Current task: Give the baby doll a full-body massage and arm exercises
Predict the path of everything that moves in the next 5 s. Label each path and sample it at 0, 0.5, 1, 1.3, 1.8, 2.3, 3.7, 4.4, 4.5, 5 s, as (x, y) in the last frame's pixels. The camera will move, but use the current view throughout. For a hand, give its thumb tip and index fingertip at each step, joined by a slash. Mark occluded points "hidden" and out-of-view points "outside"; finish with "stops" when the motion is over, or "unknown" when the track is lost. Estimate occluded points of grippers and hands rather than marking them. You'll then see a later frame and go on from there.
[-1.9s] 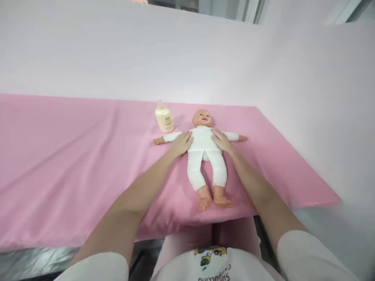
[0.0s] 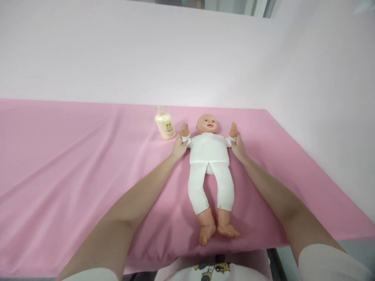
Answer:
right hand: (230, 140)/(230, 130) (231, 137)/(234, 131) (231, 138)/(248, 127) (227, 143)/(225, 130) (230, 138)/(235, 132) (228, 138)/(243, 125) (230, 139)/(242, 125) (228, 140)/(239, 124) (228, 141)/(234, 126) (227, 141)/(227, 136)

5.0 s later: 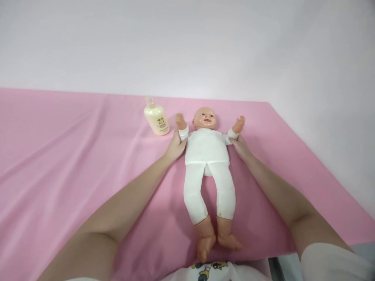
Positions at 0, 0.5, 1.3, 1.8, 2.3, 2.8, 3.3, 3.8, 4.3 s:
left hand: (187, 138)/(183, 125) (183, 135)/(180, 124) (181, 133)/(177, 130) (178, 131)/(179, 128) (190, 138)/(191, 129) (179, 131)/(176, 127) (188, 138)/(190, 132) (186, 136)/(184, 130) (179, 131)/(177, 128)
right hand: (228, 138)/(227, 132) (232, 135)/(245, 121) (232, 134)/(236, 125) (234, 132)/(235, 123) (228, 137)/(226, 128) (233, 134)/(240, 124) (230, 136)/(227, 128) (230, 138)/(229, 127) (232, 137)/(240, 122)

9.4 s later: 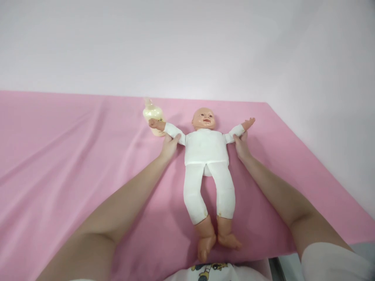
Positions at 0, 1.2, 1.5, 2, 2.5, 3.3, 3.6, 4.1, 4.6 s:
left hand: (180, 134)/(177, 130) (179, 132)/(175, 131) (185, 139)/(185, 133) (188, 140)/(187, 131) (182, 135)/(175, 129) (189, 141)/(188, 131) (181, 133)/(179, 132) (188, 138)/(187, 134) unknown

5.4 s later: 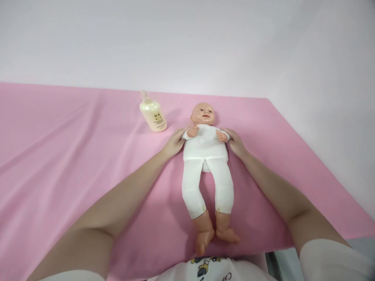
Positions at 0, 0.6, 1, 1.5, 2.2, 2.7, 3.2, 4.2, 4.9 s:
left hand: (187, 137)/(190, 128) (177, 128)/(174, 125) (179, 129)/(176, 125) (186, 137)/(188, 127) (180, 133)/(176, 126) (184, 134)/(184, 124) (184, 135)/(183, 125) (185, 136)/(181, 126) (186, 135)/(178, 120)
right hand: (226, 139)/(220, 130) (230, 133)/(230, 123) (230, 133)/(238, 118) (226, 137)/(220, 130) (232, 130)/(238, 123) (228, 132)/(231, 122) (227, 134)/(229, 124) (225, 136)/(228, 126) (226, 136)/(229, 123)

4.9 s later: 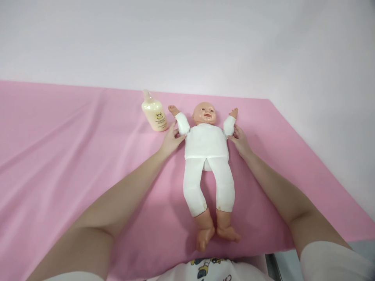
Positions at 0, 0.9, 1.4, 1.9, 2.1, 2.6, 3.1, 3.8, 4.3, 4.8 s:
left hand: (187, 135)/(179, 120) (187, 136)/(184, 132) (183, 134)/(184, 127) (187, 136)/(183, 125) (187, 136)/(183, 124) (187, 137)/(186, 125) (186, 136)/(186, 133) (186, 134)/(186, 129) (190, 135)/(185, 125) unknown
right hand: (227, 136)/(230, 123) (226, 134)/(225, 135) (228, 133)/(231, 128) (228, 135)/(228, 128) (227, 136)/(227, 128) (225, 137)/(229, 124) (225, 137)/(228, 137) (229, 133)/(230, 127) (226, 133)/(227, 125) (224, 136)/(228, 124)

